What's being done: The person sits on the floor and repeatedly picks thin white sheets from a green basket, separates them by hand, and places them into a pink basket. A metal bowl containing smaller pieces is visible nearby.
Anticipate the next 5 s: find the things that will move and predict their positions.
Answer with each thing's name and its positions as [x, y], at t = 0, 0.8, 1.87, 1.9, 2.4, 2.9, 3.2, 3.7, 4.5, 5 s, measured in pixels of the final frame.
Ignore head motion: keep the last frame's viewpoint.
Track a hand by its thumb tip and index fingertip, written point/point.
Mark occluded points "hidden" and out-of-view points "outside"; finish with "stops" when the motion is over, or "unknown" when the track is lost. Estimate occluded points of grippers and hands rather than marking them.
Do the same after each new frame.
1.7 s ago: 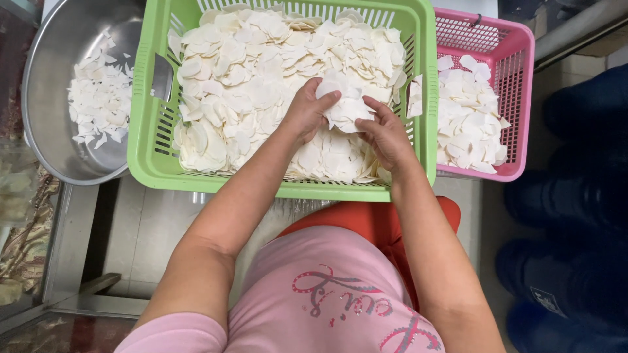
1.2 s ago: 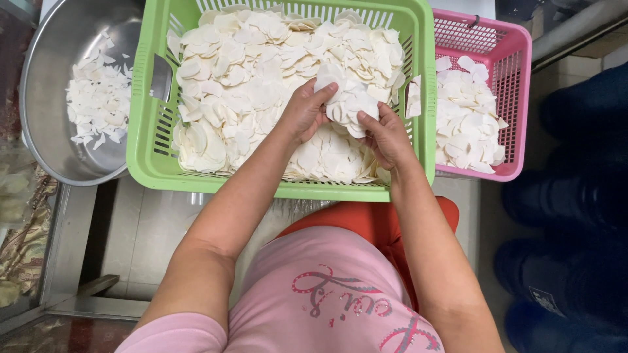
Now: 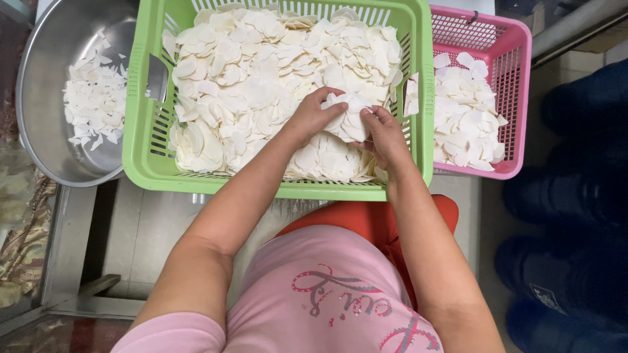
bunch of thin white sheets: [348, 116] [349, 114] [501, 117] [498, 117] [488, 113] hidden hidden hidden hidden hidden
left hand: [348, 106]/[344, 93] [345, 102]/[342, 99] [489, 116]/[485, 94] [490, 123]/[482, 98] [460, 124]/[490, 92] [285, 115]/[271, 85] [275, 116]/[267, 91] [260, 113]/[259, 91] [334, 100]/[338, 71] [338, 108]/[331, 81]
right hand: [365, 111]/[363, 111] [362, 113]/[360, 108] [496, 115]/[503, 106] [493, 119]/[502, 110] [490, 124]/[506, 116] [406, 86]/[411, 68] [338, 108]/[338, 90] [338, 119]/[337, 104] [346, 107]/[351, 93] [355, 116]/[364, 98]

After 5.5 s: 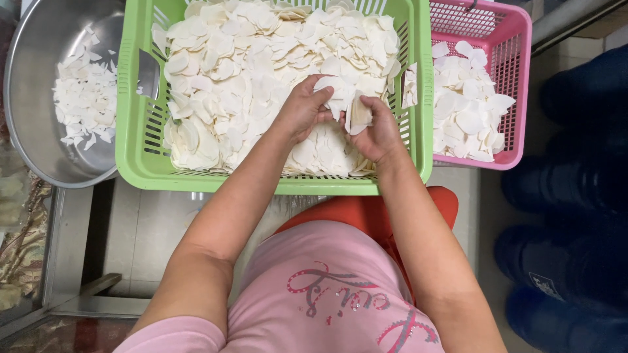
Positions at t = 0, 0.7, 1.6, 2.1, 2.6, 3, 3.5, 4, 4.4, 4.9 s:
bunch of thin white sheets: [347, 102] [362, 102] [375, 99] [375, 99] [440, 81] [504, 95] hidden hidden hidden hidden
small white sheet fragments: hidden hidden [328, 68] [345, 92] [81, 36] hidden hidden hidden hidden hidden
left hand: [330, 90]/[333, 79] [331, 80]/[334, 50] [328, 57]/[333, 55] [347, 86]/[343, 78] [68, 47]/[64, 33] [177, 54]/[170, 33] [289, 111]/[274, 85] [278, 108]/[270, 91] [270, 102]/[267, 88] [320, 93]/[319, 73]
right hand: [360, 94]/[349, 100] [379, 91]/[364, 79] [393, 88]/[382, 68] [396, 90]/[379, 65] [453, 62]/[445, 50] [496, 101]/[517, 82] [383, 81]/[392, 58] [343, 107]/[347, 88] [341, 109]/[344, 90] [342, 101]/[342, 84]

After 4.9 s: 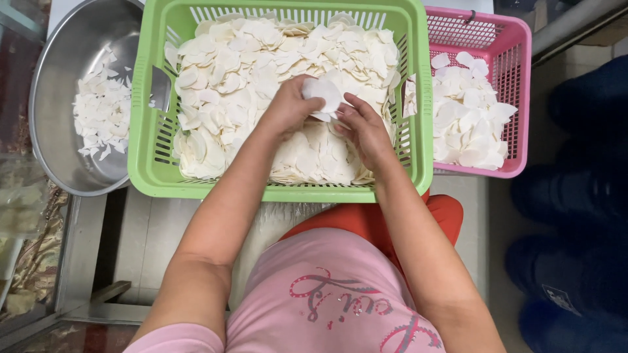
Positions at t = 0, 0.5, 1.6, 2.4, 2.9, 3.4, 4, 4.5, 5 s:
bunch of thin white sheets: [323, 97] [347, 101] [500, 109] hidden hidden hidden hidden hidden hidden
left hand: [323, 105]/[324, 86] [335, 87]/[341, 82] [324, 133]/[333, 134] [327, 123]/[333, 117] [323, 117]/[329, 112] [339, 97]/[334, 76] [328, 96]/[328, 95] [306, 85]/[312, 90] [207, 64]/[222, 54]
right hand: [345, 112]/[346, 96] [366, 105]/[363, 98] [494, 89]/[514, 74] [361, 129]/[364, 129] [354, 121]/[353, 120] [363, 116]/[364, 119] [363, 114]/[364, 113] [345, 116]/[343, 104] [355, 111]/[352, 104]

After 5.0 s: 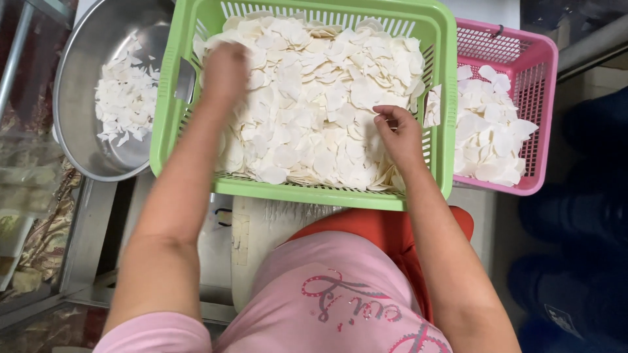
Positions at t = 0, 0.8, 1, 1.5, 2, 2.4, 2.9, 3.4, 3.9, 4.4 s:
bunch of thin white sheets: hidden hidden hidden hidden [382, 104] [382, 117] [380, 121] [385, 119] [389, 117] [502, 107]
left hand: [234, 60]/[248, 51] [282, 97]/[292, 78] [285, 92]/[291, 73] [307, 120]/[306, 103] [318, 117]/[318, 111] [326, 108]/[325, 108] [357, 71]/[363, 70] [346, 83]/[355, 83] [166, 41]/[171, 33] [289, 107]/[295, 101]
right hand: [377, 118]/[375, 111] [381, 118]/[378, 110] [370, 123]/[376, 106] [356, 115]/[352, 96] [384, 107]/[385, 91] [393, 118]/[396, 105] [398, 106]/[385, 107] [406, 106]/[395, 107] [403, 107]/[393, 104] [504, 111]/[517, 92]

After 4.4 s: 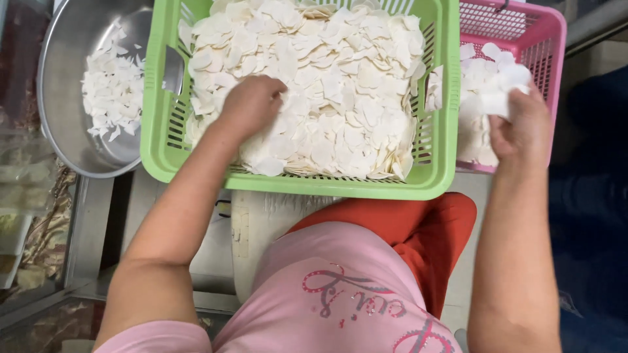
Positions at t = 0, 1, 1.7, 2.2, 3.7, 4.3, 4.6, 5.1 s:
bunch of thin white sheets: hidden hidden [339, 98] [378, 98] [386, 110] [377, 113] [379, 107] [509, 93]
small white sheet fragments: hidden hidden hidden hidden hidden [383, 56] [338, 91] [126, 35]
left hand: [280, 97]/[286, 90] [290, 137]/[298, 134] [330, 92]/[329, 91] [378, 93]/[377, 84] [388, 104]/[385, 96] [381, 47]/[383, 47] [344, 78]/[346, 80] [128, 39]/[126, 24]
right hand: [506, 94]/[520, 73] [322, 162]/[322, 141] [371, 115]/[368, 107] [399, 94]/[377, 95] [405, 99]/[397, 100] [396, 95]/[381, 94] [381, 106]/[384, 97] [509, 92]/[509, 87]

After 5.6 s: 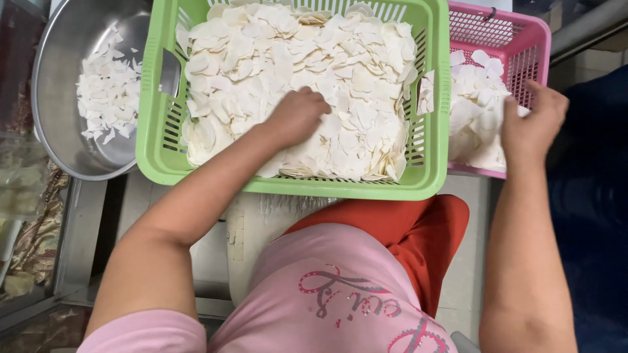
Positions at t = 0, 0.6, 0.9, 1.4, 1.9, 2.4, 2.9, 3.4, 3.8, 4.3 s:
thin white sheet: hidden hidden [324, 99] [354, 105] [397, 96] [499, 101] hidden hidden hidden hidden
bunch of thin white sheets: hidden hidden hidden hidden hidden hidden hidden hidden [345, 126] [370, 104]
left hand: [317, 118]/[330, 113] [327, 131]/[328, 128] [321, 101]/[326, 91] [344, 93]/[356, 92] [290, 64]/[292, 57] [185, 62]/[196, 30] [342, 126]/[342, 124] [90, 50]/[65, 22] [325, 100]/[335, 90] [339, 102]/[347, 95]
right hand: [512, 100]/[527, 80] [355, 123]/[355, 117] [341, 123]/[346, 117] [365, 105]/[367, 102] [405, 98]/[411, 84] [486, 95]/[503, 76] [368, 120]/[365, 110] [349, 154]/[339, 140] [352, 137]/[346, 124] [375, 112]/[378, 96]

